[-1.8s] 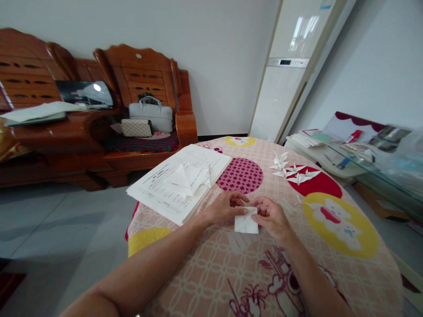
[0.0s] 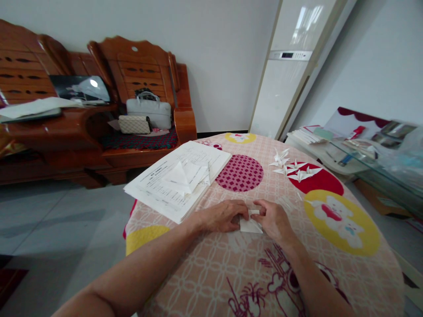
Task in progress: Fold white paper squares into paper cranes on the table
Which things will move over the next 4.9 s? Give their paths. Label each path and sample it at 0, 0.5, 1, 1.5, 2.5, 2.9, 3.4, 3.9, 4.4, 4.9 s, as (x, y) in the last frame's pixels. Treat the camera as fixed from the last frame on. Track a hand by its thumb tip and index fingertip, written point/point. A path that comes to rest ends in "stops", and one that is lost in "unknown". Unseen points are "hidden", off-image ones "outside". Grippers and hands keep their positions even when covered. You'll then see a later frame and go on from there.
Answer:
left hand: (237, 226)/(249, 223) (241, 226)/(247, 228) (241, 222)/(243, 224) (240, 217)/(242, 221) (238, 218)/(240, 221) (240, 218)/(240, 221) (241, 217)/(240, 220) (241, 216)/(239, 219) (242, 218)/(243, 218) (247, 223)/(251, 224)
right hand: (254, 215)/(252, 204) (256, 225)/(250, 227) (253, 231)/(252, 231) (252, 222)/(252, 229) (253, 224)/(255, 230) (253, 226)/(254, 230) (254, 224)/(254, 229) (254, 223)/(253, 228) (253, 222)/(253, 227) (255, 223)/(256, 230)

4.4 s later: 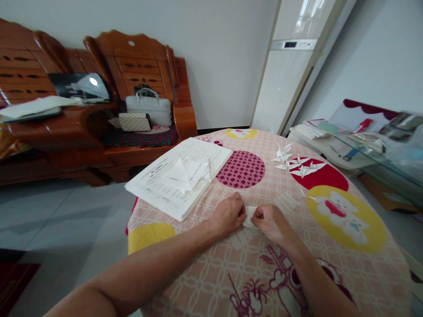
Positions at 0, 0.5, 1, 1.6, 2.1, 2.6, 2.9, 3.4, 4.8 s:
small folded white paper square: (249, 216) (253, 217) (254, 218) (255, 218) (256, 219) (257, 219) (257, 219) (255, 217) (251, 207)
left hand: (243, 214)/(244, 214) (248, 219)/(252, 221) (246, 219)/(252, 220) (250, 221)/(253, 218) (252, 220)/(252, 217) (252, 220)/(251, 216) (251, 220)/(252, 216) (250, 220)/(252, 215) (252, 206)/(249, 198)
right hand: (255, 219)/(254, 223) (256, 219)/(258, 226) (263, 225)/(262, 228) (263, 226)/(261, 228) (264, 228)/(264, 231) (264, 226)/(267, 229) (263, 227)/(266, 228) (258, 223)/(261, 223) (260, 207)/(261, 215)

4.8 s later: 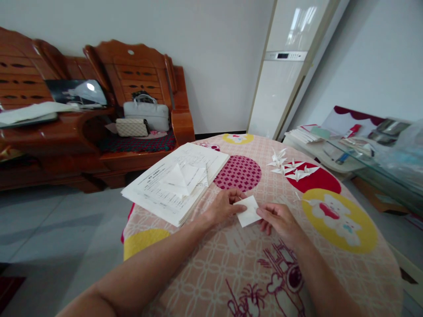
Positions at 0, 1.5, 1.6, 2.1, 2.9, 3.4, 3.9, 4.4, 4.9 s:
small folded white paper square: (248, 211) (248, 212) (244, 215) (241, 222) (240, 221) stops
left hand: (249, 210)/(246, 202) (242, 220)/(239, 221) (241, 224)/(236, 226) (231, 237)/(239, 232) (236, 231)/(232, 233) (234, 220)/(235, 224) (233, 223)/(232, 225) (234, 224)/(232, 227) (234, 225)/(231, 229)
right hand: (256, 211)/(258, 219) (255, 216)/(252, 225) (252, 221)/(250, 228) (249, 236)/(247, 235) (247, 230)/(245, 238) (246, 221)/(246, 231) (244, 223)/(245, 229) stops

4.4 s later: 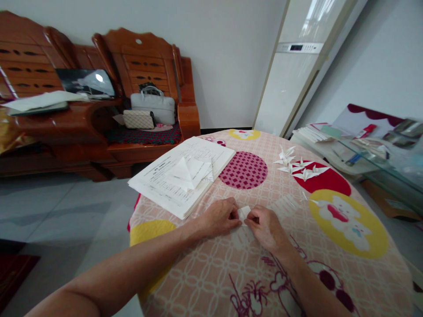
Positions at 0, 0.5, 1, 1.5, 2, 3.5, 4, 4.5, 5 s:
left hand: (238, 220)/(236, 223) (238, 221)/(235, 225) (235, 219)/(233, 222) (237, 221)/(243, 222) (239, 229)/(246, 231) (241, 232)/(252, 229) (242, 231)/(251, 227) (242, 231)/(251, 228) (239, 232)/(244, 231)
right hand: (248, 220)/(249, 225) (248, 218)/(250, 225) (248, 219)/(249, 225) (248, 219)/(248, 224) (259, 220)/(259, 228) (265, 229)/(262, 228) (259, 225)/(257, 227) stops

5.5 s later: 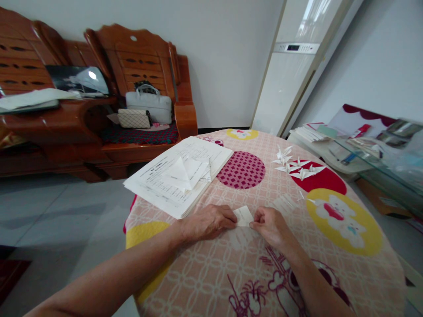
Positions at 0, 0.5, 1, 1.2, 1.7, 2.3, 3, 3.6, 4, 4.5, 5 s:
small folded white paper square: (243, 217) (242, 216) (244, 216) (244, 216) (250, 221) (244, 226) (251, 226) (255, 227) (258, 226) (258, 224) (258, 222)
left hand: (231, 229)/(236, 236) (238, 222)/(243, 206) (239, 218)/(238, 214) (239, 217)/(241, 216) (247, 218)/(250, 213) (250, 221)/(266, 205) (264, 221)/(280, 212) (252, 237)/(258, 228) (256, 237)/(257, 235) (255, 225)/(255, 229) (254, 221)/(252, 222)
right hand: (253, 224)/(256, 225) (253, 223)/(256, 226) (253, 223)/(256, 226) (253, 223)/(256, 226) (251, 217)/(254, 223) (249, 222)/(253, 232) (262, 224)/(257, 227) (265, 223)/(259, 225) (268, 224)/(256, 224) (264, 226)/(258, 224) (266, 227)/(258, 223)

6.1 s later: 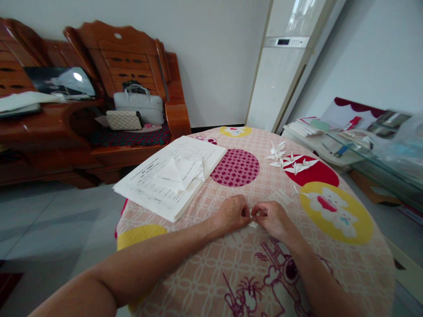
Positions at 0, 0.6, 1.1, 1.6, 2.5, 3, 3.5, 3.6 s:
left hand: (249, 217)/(247, 219) (233, 217)/(241, 216) (245, 219)/(240, 214) (234, 217)/(240, 214) (244, 229)/(252, 232) (247, 233)/(256, 232) (242, 230)/(250, 235) (237, 226)/(248, 233)

